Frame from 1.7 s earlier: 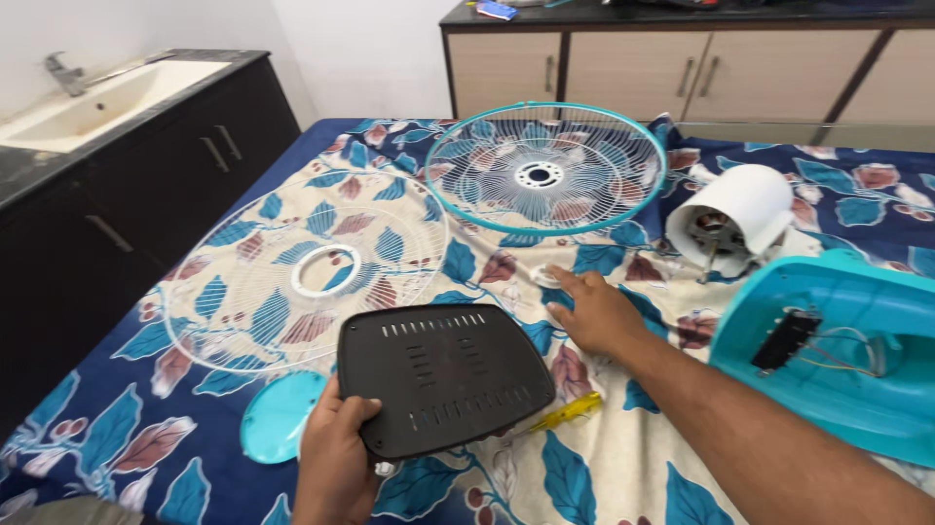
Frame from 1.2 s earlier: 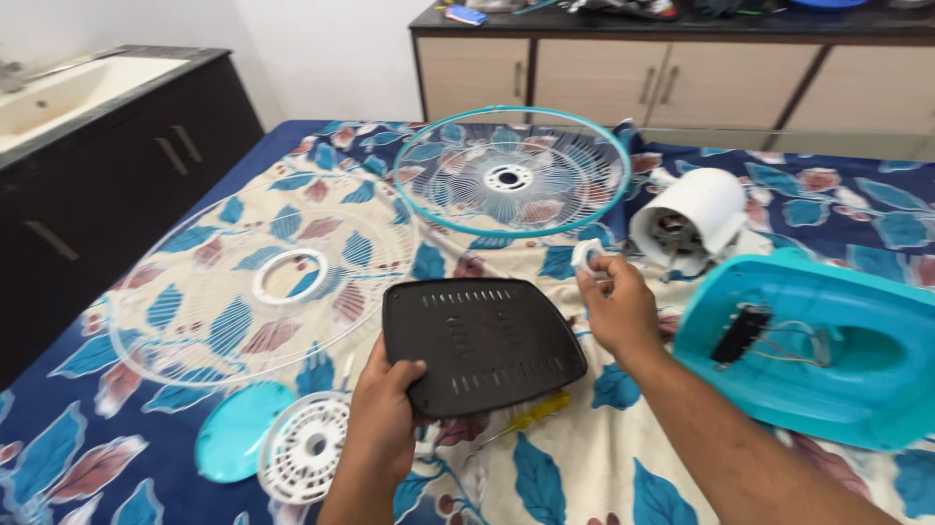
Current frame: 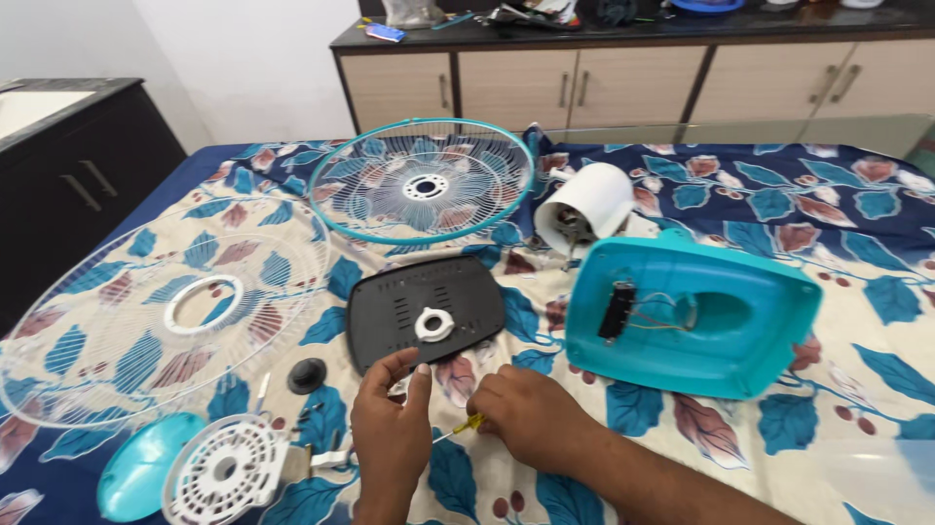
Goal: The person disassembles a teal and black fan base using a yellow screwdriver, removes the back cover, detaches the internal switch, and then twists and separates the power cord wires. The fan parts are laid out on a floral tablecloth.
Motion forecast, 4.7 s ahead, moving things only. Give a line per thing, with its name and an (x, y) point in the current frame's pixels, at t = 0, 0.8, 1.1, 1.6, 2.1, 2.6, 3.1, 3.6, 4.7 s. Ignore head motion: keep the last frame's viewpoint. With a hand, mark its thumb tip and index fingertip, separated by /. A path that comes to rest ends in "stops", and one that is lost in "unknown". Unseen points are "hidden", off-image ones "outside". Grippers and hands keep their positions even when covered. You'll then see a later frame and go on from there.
yellow screwdriver: (465, 426) (595, 391) (601, 401) (600, 399) (594, 402) (592, 402) (594, 402) (601, 403) (607, 406)
left hand: (421, 366)/(412, 355) (616, 429)/(596, 381) (629, 445)/(613, 390) (628, 440)/(613, 394) (555, 361)/(544, 347) (577, 348)/(569, 325) (576, 350)/(570, 324) (606, 475)/(566, 313) (619, 470)/(563, 316)
right hand: (484, 436)/(478, 418) (604, 394)/(581, 386) (614, 388)/(585, 380) (613, 387)/(583, 380) (611, 388)/(583, 380) (610, 388)/(591, 383) (604, 383)/(587, 383) (610, 375)/(597, 381) (603, 391)/(597, 405)

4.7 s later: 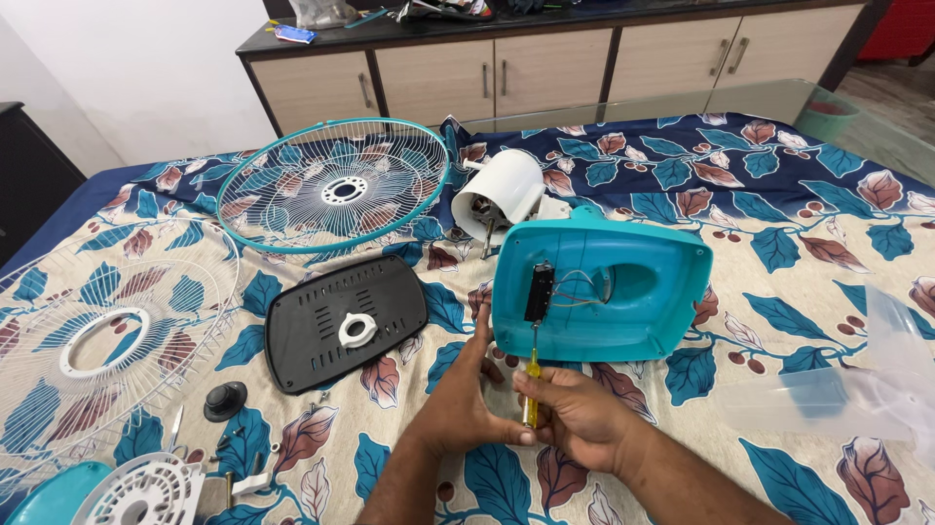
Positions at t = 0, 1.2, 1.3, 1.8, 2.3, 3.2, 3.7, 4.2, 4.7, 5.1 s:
yellow screwdriver: (532, 385) (534, 384) (534, 384) (532, 382) (588, 341) (581, 374) (589, 378) (583, 424) (399, 445) (331, 425)
left hand: (532, 444)/(477, 304) (539, 440)/(482, 302) (537, 437)/(479, 305) (536, 433)/(477, 305) (516, 363)/(480, 318) (546, 324)/(533, 331) (533, 334)/(541, 341) (475, 356)/(482, 362) (265, 431)/(263, 423) (261, 445)/(254, 446)
right hand: (522, 371)/(519, 385) (526, 374)/(515, 381) (551, 363)/(522, 383) (549, 363)/(520, 373) (590, 361)/(580, 362) (578, 364)/(585, 358) (580, 366)/(586, 356) (558, 409)/(563, 404) (368, 446)/(364, 433) (307, 435)/(301, 420)

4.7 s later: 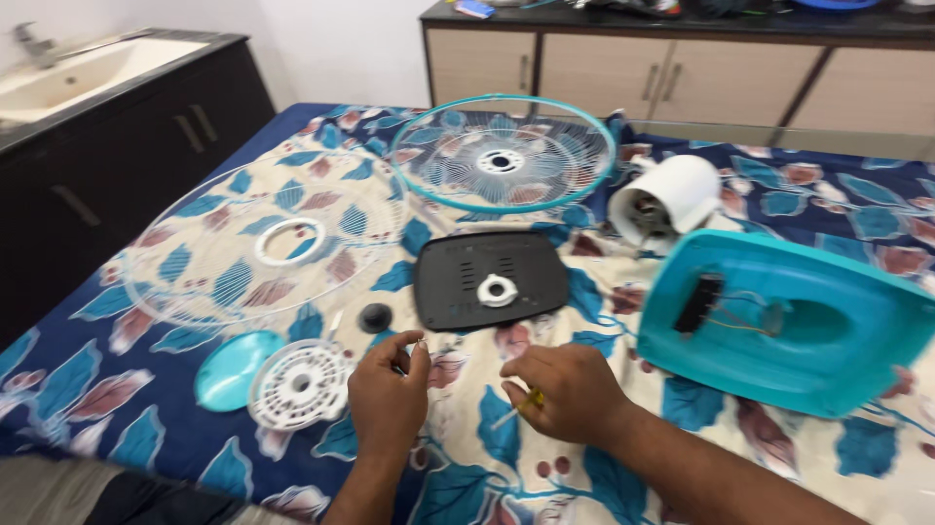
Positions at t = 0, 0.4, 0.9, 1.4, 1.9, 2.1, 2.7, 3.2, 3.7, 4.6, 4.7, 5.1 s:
yellow screwdriver: (526, 403) (466, 367) (464, 375) (464, 378) (449, 377) stops
teal fan base: (779, 324) (779, 324) (779, 324) (779, 324) (779, 324) (747, 316) (736, 323) stops
black switch with white buttons: (698, 305) (698, 305) (698, 305) (698, 305) (698, 305) (698, 305) (703, 324) (694, 377) (700, 386) (695, 381) (697, 384) (702, 390)
white power cord with wires: (763, 316) (763, 316) (763, 316) (763, 316) (763, 316) (763, 316) (763, 316) (763, 316) (761, 326) (754, 337) stops
left hand: (422, 348)/(419, 341) (413, 359)/(406, 358) (405, 355)/(401, 347) (414, 355)/(402, 339) (611, 341)/(602, 328) (684, 343)/(666, 312) (723, 348)/(696, 325) (716, 404)/(679, 407) (704, 382)/(665, 346) (698, 383)/(701, 349) (709, 391)/(708, 364) (698, 386)/(690, 374)
right hand: (510, 391)/(510, 379) (447, 365)/(444, 351) (447, 376)/(446, 356) (484, 390)/(477, 356) (619, 386)/(625, 363) (693, 379)/(701, 367) (712, 389)/(722, 370) (761, 366)/(775, 348) (717, 377)/(718, 359) (717, 387)/(722, 381) stops

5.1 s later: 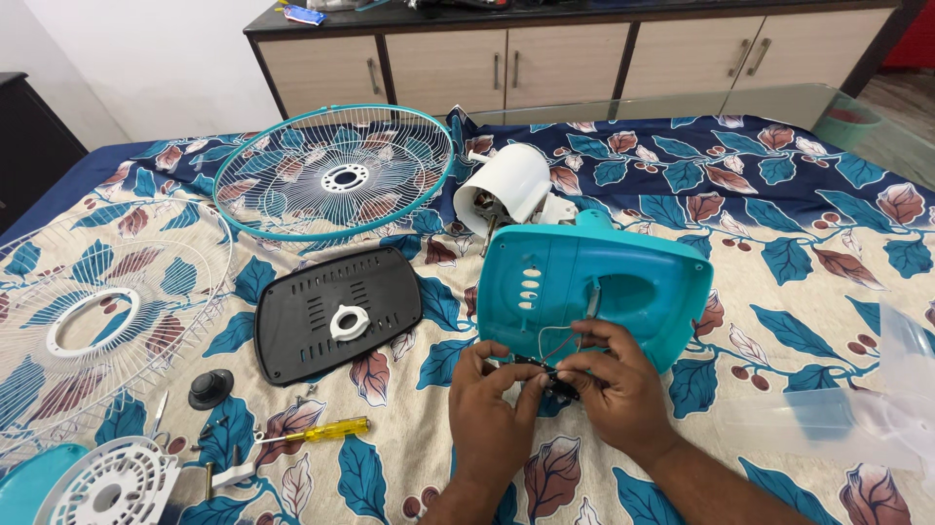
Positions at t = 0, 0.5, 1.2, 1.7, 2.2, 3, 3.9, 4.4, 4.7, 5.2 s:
black switch with white buttons: (552, 382) (552, 381) (546, 387) (540, 393) (539, 394) (486, 415) (252, 407) (239, 404) (235, 412) (235, 412)
white power cord with wires: (590, 312) (590, 314) (587, 319) (597, 324) (609, 324) (603, 331) stops
left hand: (545, 381)/(536, 371) (550, 376)/(514, 336) (548, 384)/(533, 354) (547, 395)/(543, 367) (540, 383)/(535, 358) (489, 431)/(500, 391) (197, 513)/(198, 481) (198, 506)/(197, 482) (202, 500)/(200, 480) (389, 384)/(380, 369)
right hand: (561, 375)/(565, 365) (578, 357)/(597, 369) (579, 358)/(567, 368) (564, 368)/(552, 372) (577, 363)/(571, 371) (524, 408)/(507, 390) (262, 417)/(255, 394) (243, 421)/(234, 370) (296, 422)/(292, 385) (454, 405)/(460, 378)

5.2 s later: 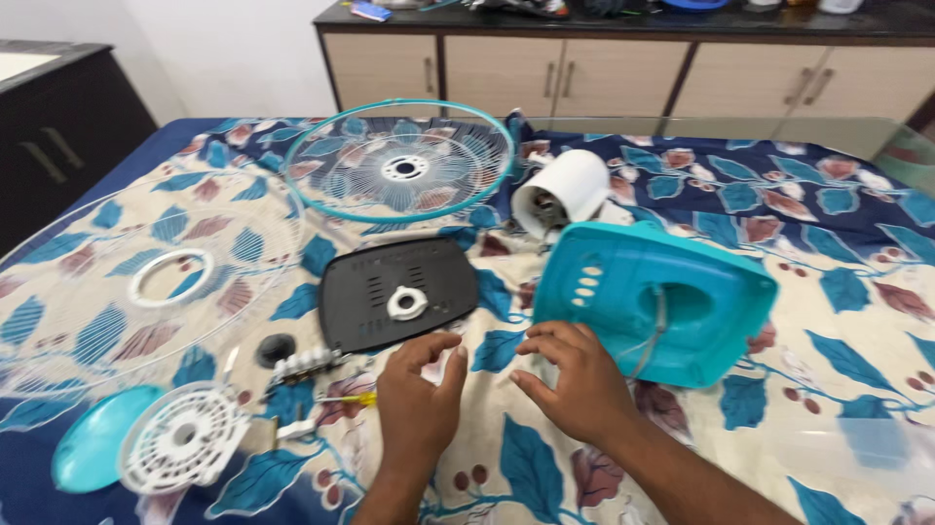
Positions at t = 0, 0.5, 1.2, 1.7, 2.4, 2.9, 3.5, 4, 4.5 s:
teal fan base: (653, 303) (625, 307) (647, 404) (573, 459) outside outside (722, 373) (834, 287) (835, 281)
white power cord with wires: (656, 328) (656, 328) (656, 328) (656, 328) (656, 328) (656, 328) (656, 328) (656, 328) (602, 315)
left hand: (461, 353)/(452, 338) (566, 319)/(540, 285) (577, 399)/(577, 390) (483, 430)/(492, 438) outside outside (574, 438)/(543, 380) (554, 388)/(530, 333) (546, 400)/(554, 384)
right hand: (518, 381)/(525, 357) (736, 358)/(804, 337) (774, 408)/(786, 398) (690, 515)/(704, 476) outside outside (824, 440)/(852, 427) (853, 348)/(925, 350) (620, 326)/(651, 293)

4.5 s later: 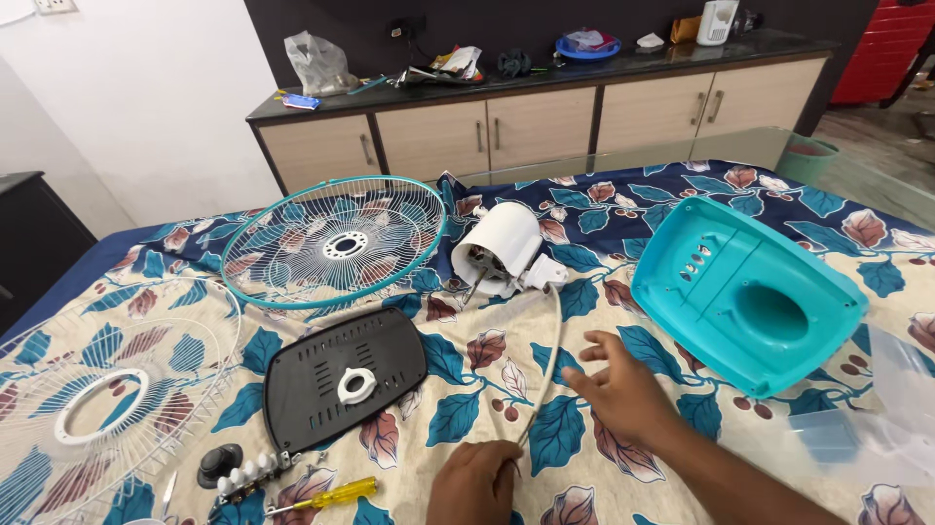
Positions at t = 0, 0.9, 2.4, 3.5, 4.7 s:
white power cord with wires: (551, 365) (630, 343) (581, 351) (550, 363) (516, 364)
left hand: (510, 467)/(515, 448) (545, 477)/(539, 462) (460, 272)/(450, 276) (483, 450)/(475, 460) outside
right hand: (565, 376)/(589, 336) (630, 313)/(611, 310) (598, 352)/(581, 356) (559, 381)/(546, 367) (430, 474)/(416, 437)

